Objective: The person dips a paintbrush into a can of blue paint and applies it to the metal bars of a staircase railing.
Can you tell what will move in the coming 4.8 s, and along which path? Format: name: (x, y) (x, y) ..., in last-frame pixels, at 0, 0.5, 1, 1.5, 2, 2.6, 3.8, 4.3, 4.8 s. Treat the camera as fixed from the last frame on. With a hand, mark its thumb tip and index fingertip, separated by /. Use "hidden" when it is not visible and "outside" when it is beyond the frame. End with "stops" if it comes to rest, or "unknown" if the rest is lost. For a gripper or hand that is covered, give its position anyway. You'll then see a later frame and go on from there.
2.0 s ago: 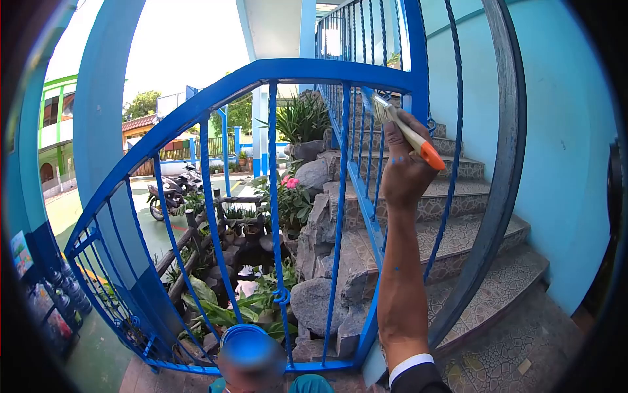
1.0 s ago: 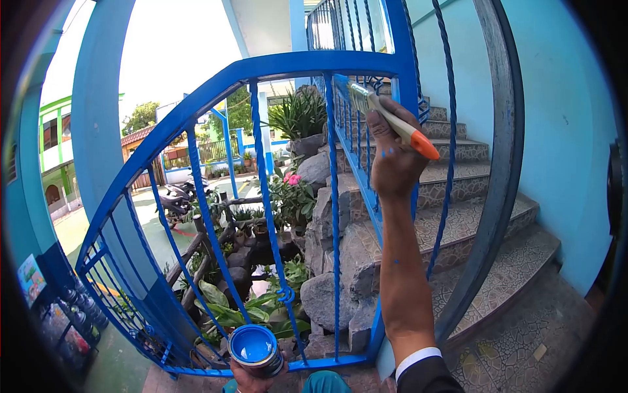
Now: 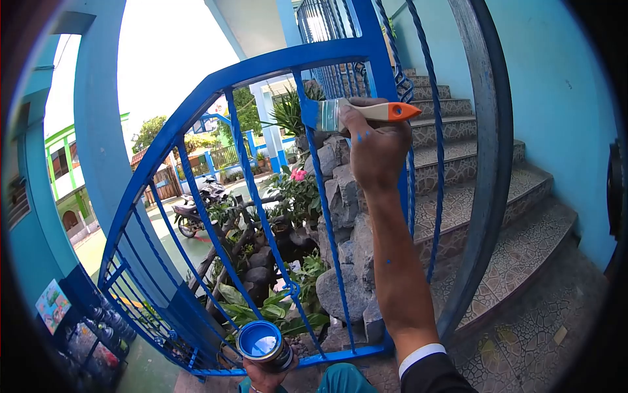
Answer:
paintbrush with orange-tipped wooden handle: (357, 114) (360, 142) (365, 161) (341, 141) (349, 175) (363, 141) (366, 85) (355, 57) (333, 48)
right hand: (346, 105)/(349, 102) (346, 137)/(349, 127) (348, 155)/(351, 144) (326, 139)/(326, 124) (336, 174)/(340, 163) (359, 132)/(363, 128) (346, 80)/(351, 77) (340, 54)/(346, 52) (317, 57)/(321, 59)

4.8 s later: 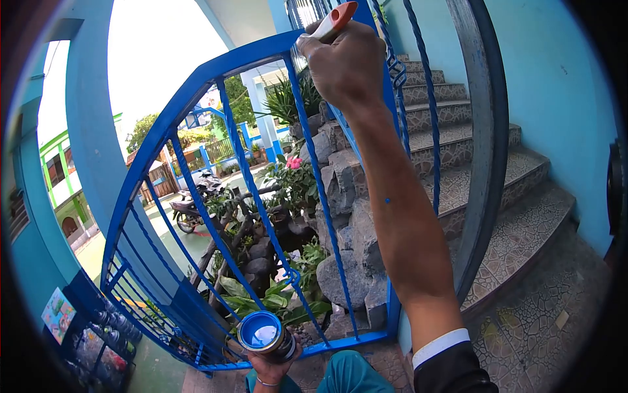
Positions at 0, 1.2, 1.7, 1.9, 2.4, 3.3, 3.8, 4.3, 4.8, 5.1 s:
paintbrush with orange-tipped wooden handle: (322, 31) (330, 126) (338, 159) (348, 136) (362, 183) (280, 261) (248, 313) (265, 298) (269, 299) (299, 333)
right hand: (306, 41)/(310, 42) (316, 129)/(321, 127) (324, 160)/(330, 156) (327, 128)/(334, 122) (364, 178)/(370, 177) (272, 258)/(280, 244) (244, 323)/(246, 314) (259, 302)/(266, 296) (262, 311)/(263, 300) (298, 342)/(285, 336)

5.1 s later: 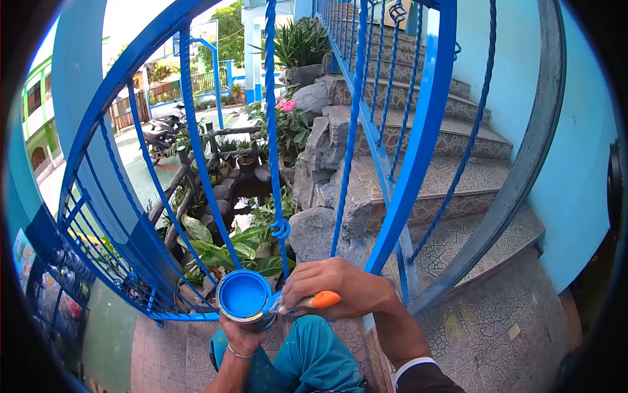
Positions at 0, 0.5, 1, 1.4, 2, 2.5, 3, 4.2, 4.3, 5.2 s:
paintbrush with orange-tipped wooden handle: (303, 303) (401, 235) (420, 169) (399, 174) (408, 161) (393, 200) (376, 149) (391, 237) (407, 207) (369, 247)
left hand: (223, 297)/(248, 286) (226, 296)/(260, 287) (225, 296)/(258, 288) (223, 297)/(257, 287) (222, 298)/(256, 286) (222, 297)/(255, 287) (218, 300)/(253, 286) (219, 298)/(253, 288) (219, 297)/(252, 286) (224, 296)/(265, 287)
right hand: (300, 314)/(286, 306) (395, 229)/(400, 228) (409, 160)/(419, 156) (387, 181)/(404, 168) (395, 152)/(402, 147) (380, 198)/(387, 189) (370, 157)/(369, 146) (386, 240)/(397, 233) (405, 211)/(419, 202) (360, 253)/(371, 246)

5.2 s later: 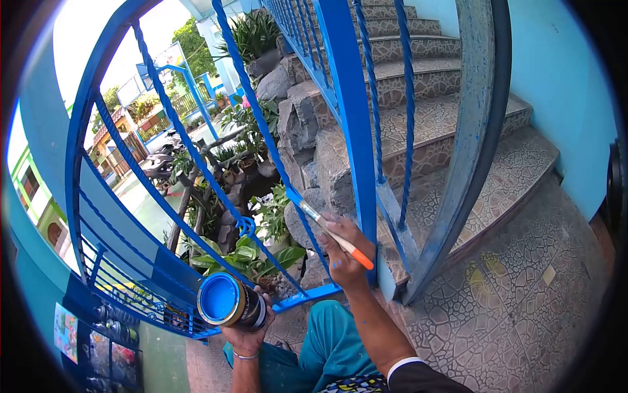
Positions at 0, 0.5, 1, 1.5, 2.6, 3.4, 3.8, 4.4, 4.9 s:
paintbrush with orange-tipped wooden handle: (328, 227) (315, 205) (335, 229) (338, 253) (345, 229) (347, 231) (336, 218) (333, 230) (347, 240)
left hand: (215, 303)/(252, 287) (215, 301)/(239, 284) (209, 298)/(238, 281) (212, 300)/(237, 283) (214, 301)/(248, 285) (213, 302)/(247, 286) (214, 303)/(240, 288) (208, 308)/(234, 288) (207, 304)/(233, 290)
right hand: (321, 235)/(328, 225) (307, 215)/(313, 206) (325, 231)/(331, 223) (332, 251)/(337, 246) (337, 226)/(340, 219) (337, 231)/(343, 224) (332, 215)/(338, 209) (330, 226)/(335, 223) (343, 240)/(347, 234)

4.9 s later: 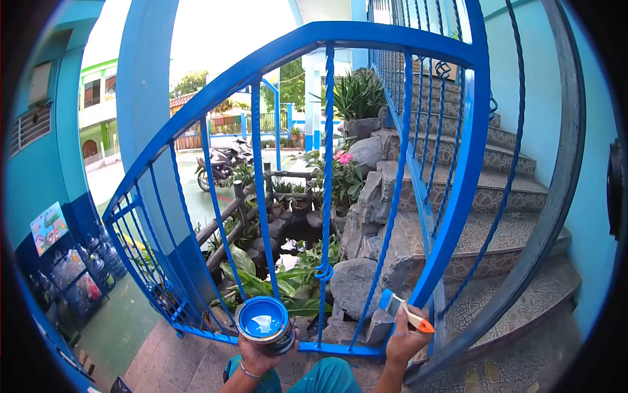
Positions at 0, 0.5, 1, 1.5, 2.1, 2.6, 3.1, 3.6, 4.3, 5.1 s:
paintbrush with orange-tipped wooden handle: (405, 311) (406, 315) (385, 334) (393, 333) (388, 344) (348, 335) (329, 347) (336, 345) (328, 340) (337, 343)
open can of blue paint: (266, 325) (264, 323) (264, 324) (261, 327) (236, 337) (218, 337) (218, 334) (227, 323) (232, 320) (235, 323)
left hand: (246, 316)/(280, 316) (244, 317)/(282, 314) (251, 322)/(289, 317) (250, 324)/(285, 319) (223, 335)/(259, 328) (205, 336)/(241, 327) (208, 332)/(241, 324) (217, 321)/(252, 315) (220, 318)/(255, 314) (227, 322)/(258, 316)
right hand: (402, 311)/(407, 308) (405, 313)/(409, 312) (379, 332)/(385, 329) (389, 335)/(394, 331) (388, 345)/(392, 341) (341, 339)/(350, 333) (321, 354)/(326, 348) (328, 347)/(335, 342) (325, 349)/(325, 341) (332, 347)/(334, 343)

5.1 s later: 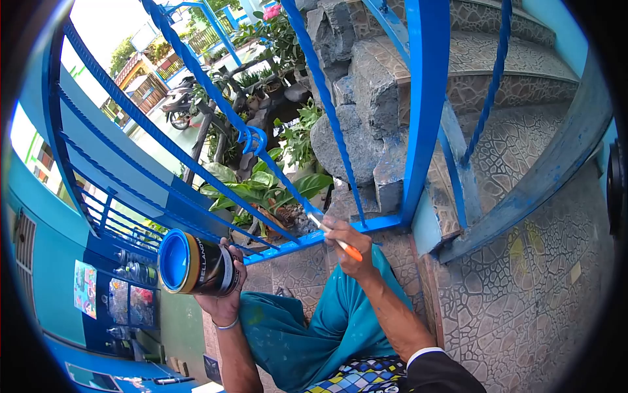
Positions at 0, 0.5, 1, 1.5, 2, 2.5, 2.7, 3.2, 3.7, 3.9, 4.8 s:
paintbrush with orange-tipped wooden handle: (332, 234) (339, 227) (346, 221) (343, 208) (328, 202) (322, 193) (325, 208) (332, 190) (321, 200) (310, 197) (305, 190)
right hand: (328, 241)/(326, 236) (332, 233)/(334, 225) (342, 223)/(342, 217) (336, 214)/(339, 207) (318, 214)/(325, 208) (310, 203)/(317, 194) (317, 218)/(321, 209) (324, 201)/(330, 190) (315, 206)/(320, 197) (306, 202)/(311, 195) (295, 194)/(302, 183)

